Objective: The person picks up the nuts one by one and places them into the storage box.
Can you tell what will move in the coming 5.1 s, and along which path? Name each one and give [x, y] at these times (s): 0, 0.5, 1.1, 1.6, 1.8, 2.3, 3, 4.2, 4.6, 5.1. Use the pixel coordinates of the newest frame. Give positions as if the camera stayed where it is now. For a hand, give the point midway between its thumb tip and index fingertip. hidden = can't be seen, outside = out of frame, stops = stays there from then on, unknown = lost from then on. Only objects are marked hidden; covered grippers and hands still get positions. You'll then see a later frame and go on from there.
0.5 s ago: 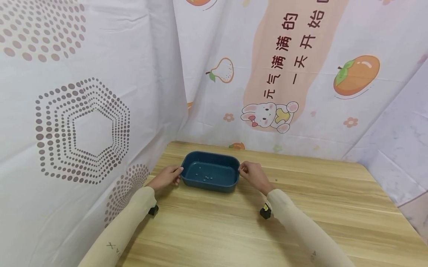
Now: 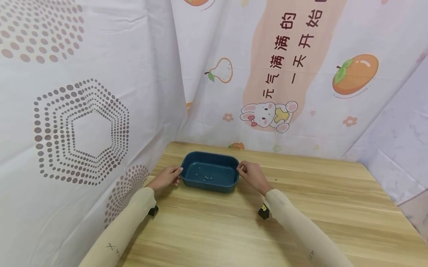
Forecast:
right hand: [236, 171] [236, 170] [238, 171] [248, 174] [253, 175] [265, 179] [278, 183] stops

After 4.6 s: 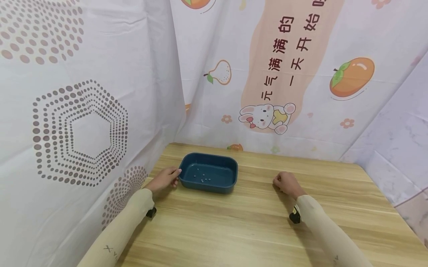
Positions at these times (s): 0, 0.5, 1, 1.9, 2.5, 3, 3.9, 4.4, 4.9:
small metal nut: hidden hidden [272, 184] [269, 181] [264, 179] [259, 176] [249, 174] [242, 173] [239, 170]
right hand: [276, 184] [276, 184] [275, 185] [270, 182] [265, 179] [260, 178] [249, 176] [240, 174] [237, 171]

